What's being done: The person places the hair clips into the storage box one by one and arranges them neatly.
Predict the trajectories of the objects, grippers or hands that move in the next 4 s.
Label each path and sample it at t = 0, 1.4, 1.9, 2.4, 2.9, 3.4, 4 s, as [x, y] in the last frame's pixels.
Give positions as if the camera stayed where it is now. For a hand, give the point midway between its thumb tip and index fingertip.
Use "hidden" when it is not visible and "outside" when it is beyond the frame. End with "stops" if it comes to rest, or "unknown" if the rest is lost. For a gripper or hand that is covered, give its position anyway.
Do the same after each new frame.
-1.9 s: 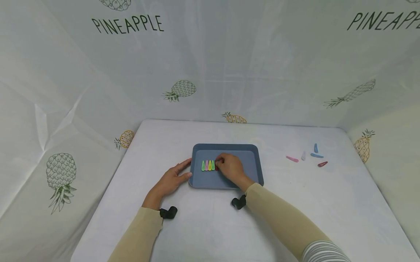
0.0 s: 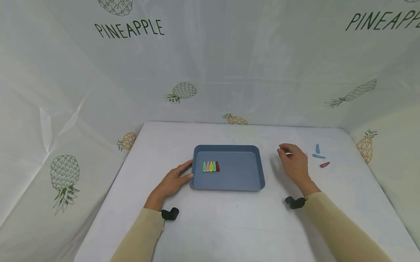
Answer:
right hand: [284, 149] [304, 158] [298, 155] [298, 158] [297, 156] [300, 155] [294, 153]

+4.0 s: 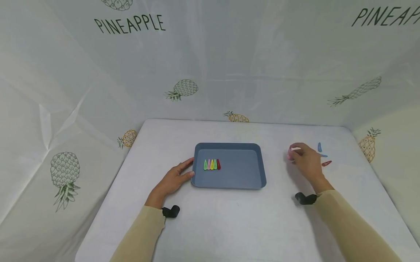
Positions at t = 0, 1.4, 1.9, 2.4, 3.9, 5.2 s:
pink hair clip: [290, 154] [265, 147] [249, 148] [236, 152] [222, 164] [221, 165]
right hand: [296, 151] [270, 144] [251, 146] [238, 150] [224, 161] [223, 163]

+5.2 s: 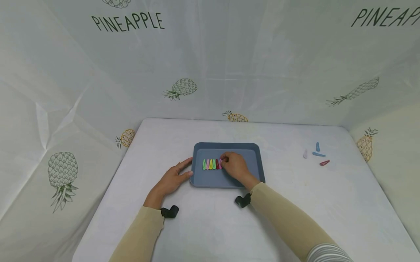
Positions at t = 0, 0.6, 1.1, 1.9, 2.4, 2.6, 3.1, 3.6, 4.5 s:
right hand: [222, 162] [222, 161] [223, 158] [231, 150] [239, 146] [244, 143] [265, 139] [297, 142] [339, 158]

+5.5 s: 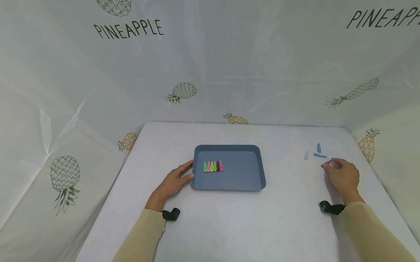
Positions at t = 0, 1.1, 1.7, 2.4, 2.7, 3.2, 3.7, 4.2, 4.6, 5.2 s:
red hair clip: [324, 164] [323, 163] [320, 160] [301, 154] [292, 152] [275, 148] [252, 149] [237, 153] [230, 158] [227, 163]
right hand: [337, 164] [335, 161] [329, 159] [308, 153] [299, 151] [281, 145] [256, 147] [239, 151] [233, 157] [229, 162]

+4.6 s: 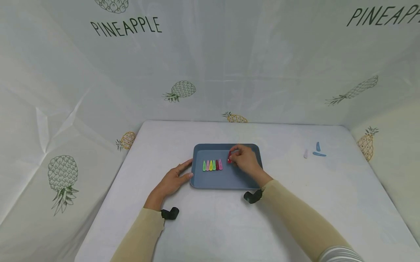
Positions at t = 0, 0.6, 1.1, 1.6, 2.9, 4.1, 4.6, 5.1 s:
red hair clip: [229, 157] [226, 162] [225, 164] stops
right hand: [232, 156] [229, 161] [227, 162] [226, 163] [225, 163] [227, 159] [234, 152] [260, 143]

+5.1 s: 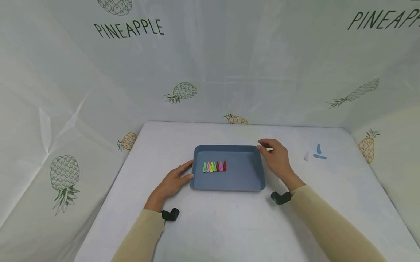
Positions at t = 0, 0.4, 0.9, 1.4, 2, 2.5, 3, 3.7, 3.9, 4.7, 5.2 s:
pale lavender hair clip: [306, 156] [306, 156] [306, 156] [306, 156] [306, 156] [307, 155] [308, 154] [307, 154] [305, 155] [295, 153] [283, 151]
right hand: [261, 145] [284, 142] [300, 143] [315, 147] [316, 152] [315, 153] [314, 153] [314, 154] [313, 154] [301, 150] [289, 148]

